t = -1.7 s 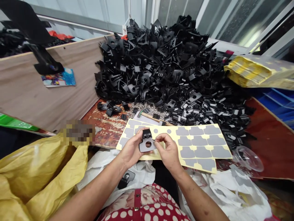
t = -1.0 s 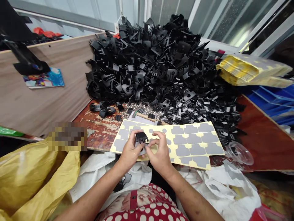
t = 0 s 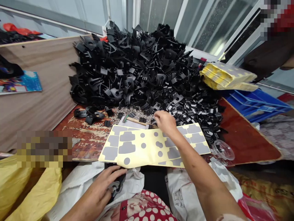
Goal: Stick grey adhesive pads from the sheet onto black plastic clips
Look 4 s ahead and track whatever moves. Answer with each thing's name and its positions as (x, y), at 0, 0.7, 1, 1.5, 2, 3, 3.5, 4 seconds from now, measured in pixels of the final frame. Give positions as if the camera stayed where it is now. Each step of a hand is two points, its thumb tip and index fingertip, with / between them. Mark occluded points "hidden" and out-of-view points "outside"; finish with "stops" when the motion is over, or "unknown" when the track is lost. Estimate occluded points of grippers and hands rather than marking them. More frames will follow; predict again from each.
black plastic clip: (155, 118) (122, 145) (130, 131) (126, 136) (129, 142) (126, 144) (122, 183) hidden
black plastic clip: hidden hidden hidden hidden hidden hidden (159, 109) (125, 140)
grey adhesive pad: (127, 148) (127, 149) (127, 149) (134, 147) (131, 147) (129, 153) hidden hidden
left hand: (112, 188)/(125, 170) (126, 143)/(124, 130) (132, 131)/(130, 123) (129, 129)/(129, 126) (125, 133)/(130, 132) (133, 146)/(126, 138) (116, 185)/(128, 167) (117, 149)/(121, 140)
right hand: (153, 120)/(152, 120) (137, 153)/(128, 147) (139, 151)/(132, 146) (142, 144)/(141, 136) (139, 143)/(139, 136) (136, 152)/(134, 140) (163, 112)/(159, 108) (128, 149)/(131, 142)

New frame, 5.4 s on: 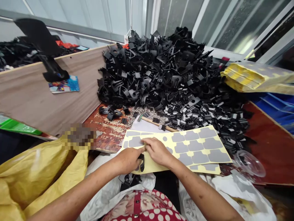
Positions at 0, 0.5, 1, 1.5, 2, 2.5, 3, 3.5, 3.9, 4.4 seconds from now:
yellow backing sheet with grey pads: (180, 149) (178, 150) (178, 150) (178, 150) (178, 150) (180, 167) (166, 147) (135, 138) (133, 138) (133, 138)
black plastic clip: (141, 162) (134, 155) (129, 147) (129, 147) (128, 148) (107, 155) (121, 179) hidden hidden hidden
grey adhesive pad: hidden (143, 139) (132, 153) (131, 153) (132, 154) (113, 160) hidden hidden hidden hidden
left hand: (138, 160)/(146, 150) (135, 155)/(139, 143) (124, 139)/(130, 135) (126, 144)/(130, 136) (133, 146)/(127, 140) (116, 155)/(110, 143) (124, 181)/(129, 167) (126, 174)/(128, 175) (148, 144)/(153, 135) (148, 138)/(151, 130)
right hand: (148, 146)/(141, 142) (148, 142)/(151, 135) (140, 147)/(142, 144) (140, 147)/(141, 144) (137, 154)/(134, 148) (155, 180)/(150, 174) (142, 127)/(140, 128) (144, 130)/(139, 127) (159, 143)/(156, 135) (162, 108)/(161, 110)

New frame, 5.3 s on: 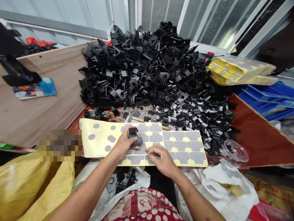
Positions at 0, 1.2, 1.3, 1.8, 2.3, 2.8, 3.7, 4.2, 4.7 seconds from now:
black plastic clip: (135, 138) (132, 146) (132, 147) (133, 147) (130, 146) (131, 172) hidden hidden hidden
black plastic clip: hidden hidden hidden hidden hidden hidden (122, 139) (125, 132) (128, 143)
grey adhesive pad: hidden hidden hidden hidden hidden (123, 150) (120, 157) (118, 161) (128, 149)
left hand: (140, 138)/(136, 129) (127, 138)/(132, 135) (127, 138)/(132, 135) (127, 138)/(132, 136) (135, 148)/(130, 139) (127, 169)/(137, 159) (123, 135)/(122, 127) (128, 133)/(125, 123) (123, 134)/(129, 131)
right hand: (150, 156)/(149, 160) (143, 145)/(143, 146) (143, 146)/(143, 146) (143, 146)/(143, 146) (142, 151)/(140, 148) (142, 151)/(139, 149) (133, 144)/(130, 139) (132, 162)/(128, 160) (139, 144)/(138, 140)

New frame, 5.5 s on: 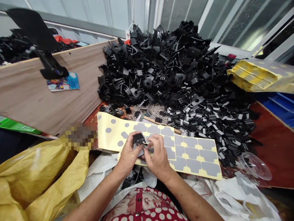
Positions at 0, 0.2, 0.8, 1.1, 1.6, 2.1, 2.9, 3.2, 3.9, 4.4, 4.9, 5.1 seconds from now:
black plastic clip: (140, 142) (139, 144) (139, 150) (139, 147) (142, 144) (141, 148) hidden hidden hidden hidden hidden hidden
black plastic clip: hidden hidden hidden hidden hidden hidden (145, 112) (140, 111) (167, 108) (151, 113) (144, 117) (143, 102)
black plastic clip: hidden hidden hidden hidden hidden hidden hidden hidden (176, 103) (165, 112) (161, 133) (174, 127)
grey adhesive pad: (141, 150) (142, 151) (142, 157) (141, 154) (143, 151) hidden hidden hidden hidden hidden hidden hidden
left hand: (143, 144)/(140, 135) (142, 144)/(137, 135) (143, 151)/(140, 139) (141, 148)/(138, 135) (141, 147)/(142, 139) (140, 149)/(140, 141) (124, 170)/(127, 164) (124, 150)/(125, 141) (143, 130)/(142, 120) (154, 119)/(145, 105) (145, 116)/(140, 106) (145, 111)/(144, 94)
right hand: (149, 149)/(146, 141) (149, 149)/(149, 141) (148, 149)/(144, 146) (148, 150)/(147, 142) (146, 152)/(147, 141) (149, 155)/(149, 157) (147, 116)/(145, 114) (146, 113)/(140, 109) (176, 105)/(180, 104) (170, 114)/(172, 110) (168, 136)/(166, 134) (177, 132)/(174, 128)

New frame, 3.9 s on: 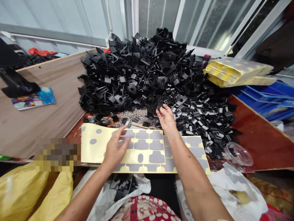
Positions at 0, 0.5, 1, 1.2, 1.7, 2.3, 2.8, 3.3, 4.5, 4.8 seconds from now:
black plastic clip: (152, 111) (135, 118) (127, 124) (125, 109) hidden hidden hidden hidden hidden hidden
black plastic clip: (160, 106) (148, 116) (143, 138) (156, 130) (134, 143) (127, 138) (134, 152) (132, 152) (124, 159) (120, 184)
grey adhesive pad: hidden hidden hidden hidden hidden (142, 162) (135, 157) (134, 158) (128, 169) hidden
left hand: (129, 137)/(127, 126) (137, 124)/(130, 111) (128, 122)/(122, 113) (129, 117)/(126, 100) (136, 144)/(136, 133) (130, 139)/(125, 130) (128, 143)/(133, 140) (126, 144)/(132, 141) (131, 159)/(126, 147) (116, 184)/(126, 168)
right hand: (160, 107)/(164, 106) (153, 117)/(155, 113) (150, 140)/(149, 138) (158, 135)/(157, 131) (147, 148)/(145, 146) (156, 156)/(155, 153) (145, 150)/(146, 149) (143, 151)/(143, 151) (137, 160)/(134, 156) (130, 144)/(127, 146)

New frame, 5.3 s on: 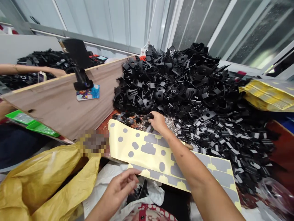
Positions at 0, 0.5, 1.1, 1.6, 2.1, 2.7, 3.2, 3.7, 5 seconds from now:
black plastic clip: (149, 117) (144, 148) (152, 135) (155, 150) (154, 150) (153, 154) hidden hidden hidden
black plastic clip: hidden hidden hidden hidden hidden hidden hidden (190, 116) (188, 160)
grey adhesive pad: (148, 149) (151, 154) (154, 161) (154, 156) (155, 159) (154, 164) hidden hidden hidden
left hand: (137, 179)/(141, 173) (150, 148)/(146, 137) (157, 136)/(153, 128) (152, 141)/(155, 139) (159, 154)/(153, 142) (157, 155)/(149, 146) unknown
right hand: (151, 120)/(148, 117) (163, 159)/(156, 154) (166, 162)/(165, 157) (164, 153)/(165, 150) (162, 156)/(163, 151) (162, 163)/(160, 152) (174, 150)/(171, 151) (195, 118)/(192, 114) (206, 175)/(205, 169)

